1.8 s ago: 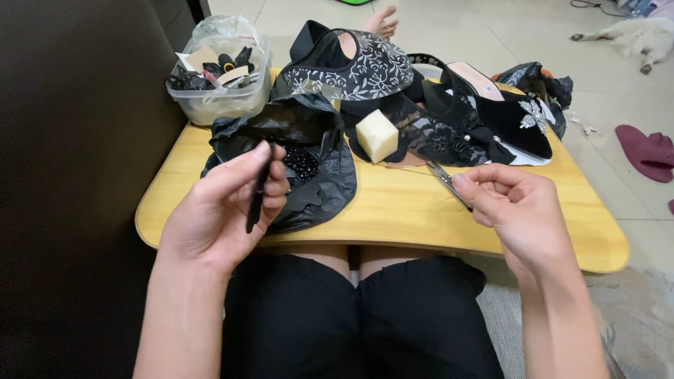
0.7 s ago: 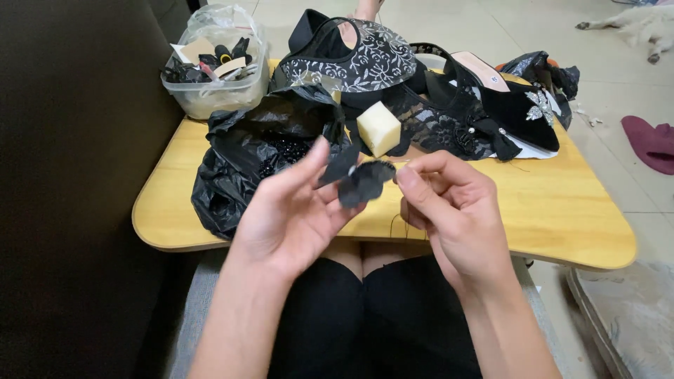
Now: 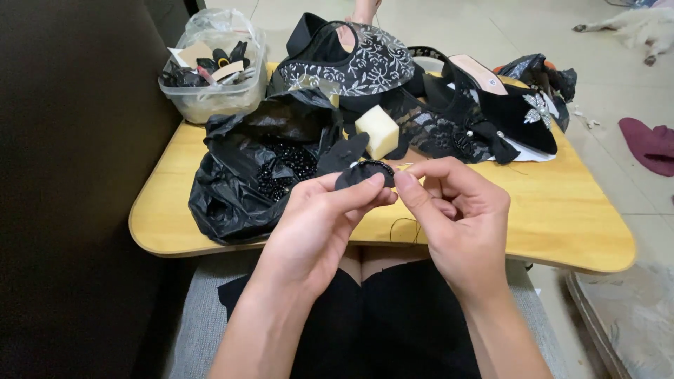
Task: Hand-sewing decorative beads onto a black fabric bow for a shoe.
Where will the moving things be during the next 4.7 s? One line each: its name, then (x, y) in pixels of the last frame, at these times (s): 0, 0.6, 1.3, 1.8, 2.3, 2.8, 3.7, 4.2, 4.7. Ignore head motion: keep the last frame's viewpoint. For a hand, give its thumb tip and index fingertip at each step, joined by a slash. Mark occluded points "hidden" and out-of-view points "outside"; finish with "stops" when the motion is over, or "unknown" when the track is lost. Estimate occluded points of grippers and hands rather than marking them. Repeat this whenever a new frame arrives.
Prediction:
black fabric bow: (355, 165) (355, 160) (357, 164) (362, 165) (367, 164) (366, 164) (370, 160) stops
sewing needle with black thread: (398, 172) (399, 176) (428, 162) (403, 181) (405, 181) (405, 182) (409, 180) stops
left hand: (372, 182)/(386, 184) (374, 184)/(383, 182) (375, 182)/(385, 189) (383, 187)/(394, 194) (383, 189)/(394, 190) (381, 186)/(393, 192) (384, 187)/(399, 189) (388, 186)/(400, 188) (391, 186)/(398, 192)
right hand: (401, 184)/(400, 182) (406, 184)/(406, 186) (457, 157)/(429, 158) (414, 188)/(413, 180) (418, 188)/(415, 180) (417, 189)/(414, 182) (413, 191)/(414, 181) stops

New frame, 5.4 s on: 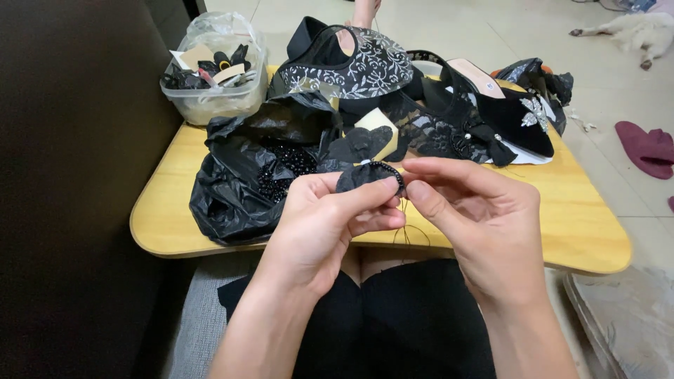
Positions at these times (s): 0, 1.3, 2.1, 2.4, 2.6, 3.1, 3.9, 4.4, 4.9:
black fabric bow: (364, 163) (293, 130) (311, 164) (331, 180) (336, 184) (343, 186) (352, 196) stops
sewing needle with black thread: (403, 177) (335, 157) (419, 149) (376, 187) (375, 193) (379, 200) (385, 212) stops
left hand: (386, 185)/(396, 188) (319, 160)/(317, 147) (331, 183)/(332, 194) (344, 199)/(347, 213) (350, 203)/(350, 215) (356, 205)/(354, 220) (364, 219)/(361, 233) (362, 218)/(361, 232) (360, 214)/(360, 229)
right hand: (414, 196)/(414, 163) (347, 174)/(336, 154) (430, 141)/(413, 146) (390, 185)/(387, 189) (389, 189)/(387, 194) (389, 195)/(388, 200) (393, 205)/(396, 212) (393, 208)/(394, 213) (395, 203)/(395, 206)

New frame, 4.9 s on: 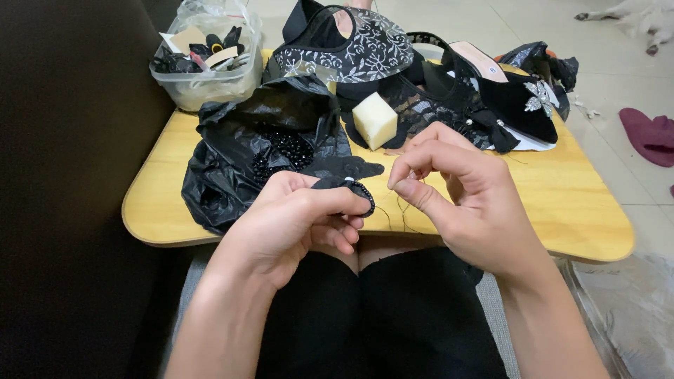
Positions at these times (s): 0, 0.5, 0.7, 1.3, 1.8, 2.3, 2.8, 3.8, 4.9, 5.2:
black fabric bow: (348, 180) (350, 180) (350, 177) (319, 156) (328, 170) (346, 199) (329, 215) (300, 211) (274, 209) (180, 190)
sewing needle with black thread: (384, 194) (381, 198) (379, 196) (376, 179) (373, 164) (375, 170) (404, 155) (386, 155) (442, 153) (509, 125)
left hand: (358, 199)/(357, 215) (362, 203)/(361, 216) (361, 198)/(360, 213) (347, 175)/(349, 174) (356, 176)/(364, 173) (349, 196)/(361, 181) (344, 186)/(349, 186) (316, 184)/(321, 183) (285, 174)/(296, 181) (177, 152)/(195, 152)
right hand: (394, 188)/(393, 191) (389, 195)/(390, 200) (386, 197)/(386, 199) (380, 191)/(383, 117) (377, 167)/(371, 170) (384, 177)/(381, 176) (407, 166)/(404, 153) (395, 158)/(386, 159) (453, 152)/(447, 164) (524, 121)/(515, 136)

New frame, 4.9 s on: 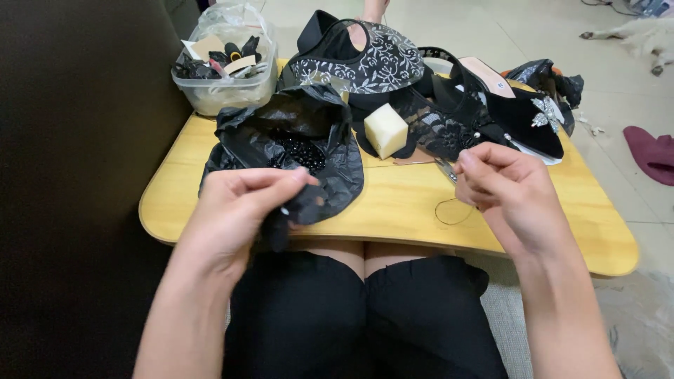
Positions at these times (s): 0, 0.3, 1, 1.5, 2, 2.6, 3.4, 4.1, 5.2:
black fabric bow: (290, 211) (199, 189) (118, 181) (130, 199) (154, 218) (138, 220) (409, 203) (402, 203) (395, 202)
sewing needle with black thread: (455, 160) (522, 134) (617, 143) (615, 150) (585, 151) (576, 151) (548, 148) (533, 148) (520, 149)
left hand: (301, 176)/(312, 183) (199, 153)/(214, 153) (100, 143)/(121, 135) (125, 155)/(146, 157) (167, 177)/(183, 194) (150, 171)/(166, 187) (411, 178)/(406, 184) (407, 178)/(406, 180) (269, 201)/(269, 184)
right hand: (466, 160)/(459, 171) (537, 131)/(528, 146) (626, 140)/(619, 147) (631, 146)/(613, 152) (596, 148)/(584, 152) (589, 146)/(573, 157) (552, 152)/(548, 164) (542, 154)/(536, 164) (529, 156)/(527, 164)

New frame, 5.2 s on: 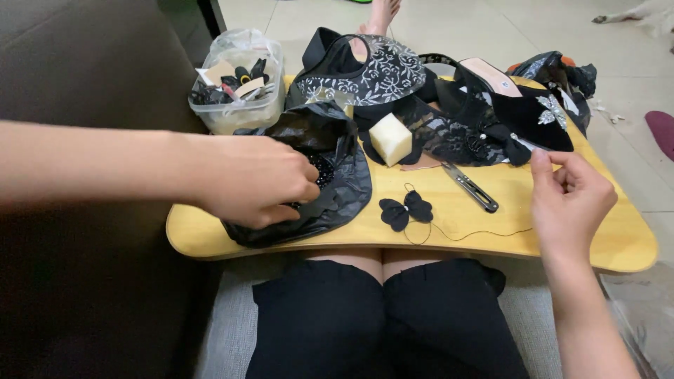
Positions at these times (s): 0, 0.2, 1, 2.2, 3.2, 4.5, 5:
sewing needle with black thread: (530, 148) (529, 148) (527, 147) (346, 161) (346, 167) (329, 154) (326, 160)
black plastic bag of beads: (305, 174) (303, 174) (299, 162) (299, 180) (323, 187) (320, 191) (318, 192)
left hand: (286, 216)/(285, 199) (312, 218)/(313, 203) (346, 220)/(329, 214) (294, 141)/(281, 117) (296, 177)/(271, 181) (280, 165)/(284, 155) (280, 165)/(282, 166)
right hand: (539, 155)/(538, 163) (540, 155)/(538, 164) (538, 153)/(535, 166) (355, 163)/(343, 159) (354, 173)/(346, 171) (333, 164)/(332, 157) (333, 171)/(331, 164)

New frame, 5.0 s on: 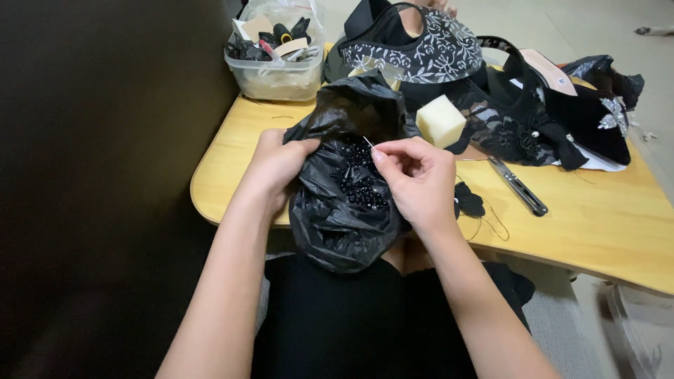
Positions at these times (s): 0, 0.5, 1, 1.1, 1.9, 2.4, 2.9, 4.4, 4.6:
sewing needle with black thread: (369, 143) (369, 145) (365, 152) (363, 155) (358, 165) (351, 165) (349, 165) (343, 165) (342, 164)
left hand: (315, 141)/(315, 143) (330, 142)/(322, 149) (339, 173)/(320, 157) (342, 172)/(323, 157) stops
right hand: (374, 156)/(374, 148) (376, 159)/(374, 150) (375, 162)/(372, 158) (375, 164)/(370, 159) (369, 174)/(366, 171) (364, 173)/(359, 169) (362, 173)/(356, 169) (350, 173)/(346, 166) (349, 172)/(342, 160)

